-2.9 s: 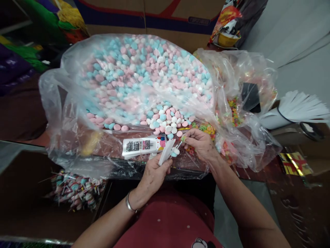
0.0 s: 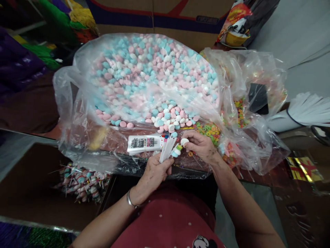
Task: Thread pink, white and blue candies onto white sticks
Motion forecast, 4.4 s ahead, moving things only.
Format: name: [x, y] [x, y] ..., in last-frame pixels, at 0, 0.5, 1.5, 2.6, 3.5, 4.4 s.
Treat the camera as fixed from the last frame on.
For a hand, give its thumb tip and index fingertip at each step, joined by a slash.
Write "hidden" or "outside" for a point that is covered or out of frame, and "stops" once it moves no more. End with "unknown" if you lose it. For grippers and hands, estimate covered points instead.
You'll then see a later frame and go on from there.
bundle of white sticks: [167, 149] [167, 151] [166, 153] [165, 154] [152, 157] [162, 157]
white candy skewer stick: [175, 153] [176, 153] [176, 154] [174, 156] [165, 156] [172, 156]
green ring candy: [179, 147] [179, 148] [179, 150] hidden [167, 153] [174, 154]
white and pink marshmallow candy: [185, 142] [186, 142] [185, 144] [177, 150] [169, 148] [177, 149]
left hand: [174, 158]/[169, 170] [174, 160]/[170, 171] [172, 161]/[168, 174] [173, 162]/[169, 172] [164, 163]/[161, 177] [168, 164]/[164, 176]
right hand: [183, 144]/[182, 140] [185, 143]/[183, 139] [187, 144]/[183, 141] [180, 153]/[172, 146] [181, 135]/[179, 136] [182, 142]/[181, 138]

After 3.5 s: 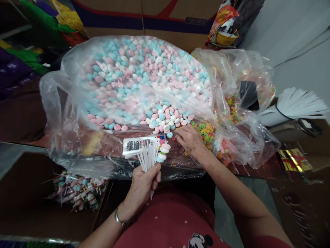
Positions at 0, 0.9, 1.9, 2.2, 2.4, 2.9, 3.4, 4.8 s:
bundle of white sticks: [148, 158] [158, 157] [150, 158] [149, 156] [147, 156] [147, 157] [151, 157] [154, 157]
white candy skewer stick: [161, 156] [168, 157] [163, 157] [161, 156] [160, 155] [160, 155] [162, 156] [165, 156]
green ring candy: [163, 154] [170, 154] [164, 155] [162, 153] [160, 152] [161, 153] [163, 154] [166, 154]
white and pink marshmallow candy: [165, 148] [173, 149] [166, 150] [165, 149] [162, 148] [163, 148] [166, 150] [168, 150]
red ring candy: [174, 138] [176, 141] [168, 145] [166, 143] [163, 143] [164, 143] [167, 144] [170, 146]
right hand: [176, 135]/[174, 136] [177, 142]/[176, 138] [172, 133]/[166, 130] [168, 132]/[164, 130] [172, 133]/[168, 133] [174, 137]/[171, 138] [174, 136]/[172, 136] [174, 143]/[167, 137]

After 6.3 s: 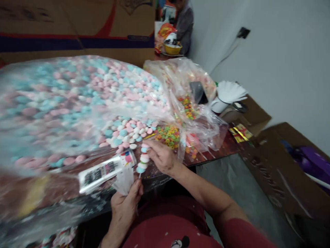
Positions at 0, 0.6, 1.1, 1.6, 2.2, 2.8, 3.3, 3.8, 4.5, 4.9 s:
bundle of white sticks: [125, 182] [143, 168] [130, 163] [132, 165] [134, 168] [117, 170] [118, 172] [120, 172] [120, 172] [123, 171]
white candy skewer stick: [142, 165] [179, 148] [215, 126] [209, 130] stops
white candy skewer stick: hidden hidden hidden hidden [148, 156] [132, 159] [133, 161] [135, 162] [136, 162] [138, 161]
white and pink marshmallow candy: [144, 158] [181, 140] [197, 132] [207, 127] stops
blue and pink marshmallow candy: [145, 148] [179, 131] [213, 121] [205, 123] stops
left hand: [142, 179]/[140, 191] [158, 168]/[157, 170] [143, 158]/[145, 160] unknown
right hand: [148, 151]/[141, 143] [180, 142]/[182, 124] [210, 123]/[214, 113] [132, 202]/[132, 175] [147, 161]/[150, 166] [150, 131]/[149, 130] [145, 135]/[143, 133] [150, 137]/[148, 138] [147, 142]/[146, 143] [147, 140]/[145, 140]

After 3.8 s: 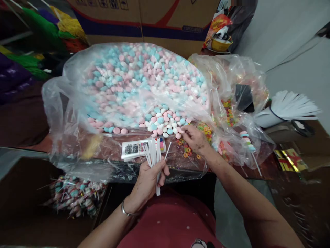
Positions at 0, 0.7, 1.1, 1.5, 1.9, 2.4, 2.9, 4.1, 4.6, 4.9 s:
bundle of white sticks: [154, 156] [154, 156] [155, 156] [161, 151] [161, 152] [160, 152] [160, 154] [153, 152] [157, 152] [162, 152]
pink marshmallow candy: hidden hidden [176, 134] [181, 138] [179, 139] [175, 141] [174, 145] [165, 151] [167, 151] [170, 152]
right hand: [183, 133]/[180, 132] [177, 136]/[176, 137] [178, 134]/[176, 133] [180, 136]/[183, 134] [178, 138]/[180, 137] [176, 142]/[174, 140] [177, 147]/[171, 143] [174, 137]/[172, 139] [174, 136]/[173, 137] [177, 137]/[178, 136]

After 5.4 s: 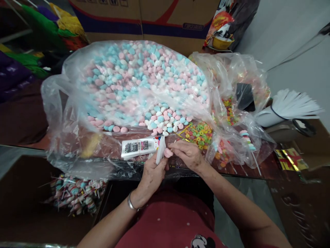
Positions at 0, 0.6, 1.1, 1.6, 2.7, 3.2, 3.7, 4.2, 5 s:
white and pink marshmallow candy: hidden hidden [174, 128] [176, 132] [175, 139] [177, 141] [175, 144] [172, 146] [176, 145]
right hand: [173, 150]/[167, 149] [181, 126]/[179, 128] [176, 129]/[171, 127] [175, 134]/[176, 130] [178, 140]/[174, 138] [179, 141]/[176, 139] [177, 145]/[174, 143] [175, 148]/[170, 145] [187, 133]/[185, 134]

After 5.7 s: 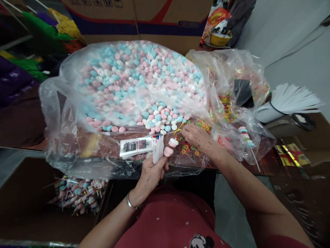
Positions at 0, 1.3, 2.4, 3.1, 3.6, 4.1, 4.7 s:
white and pink marshmallow candy: [173, 143] [174, 142] [169, 146] [168, 146] [167, 145] [170, 143] [170, 144]
yellow ring candy: hidden [176, 137] [171, 142] [170, 141] [169, 140] [173, 139] [172, 140]
left hand: [168, 155]/[166, 167] [168, 154]/[167, 165] [164, 156]/[163, 172] [163, 159]/[163, 172] [162, 158]/[161, 171] [164, 157]/[162, 168] [164, 156]/[162, 168]
right hand: [184, 135]/[181, 136] [180, 138]/[174, 136] [175, 126]/[175, 127] [168, 129]/[166, 129] [168, 129]/[165, 129] [176, 134]/[176, 130] [174, 137]/[171, 134]

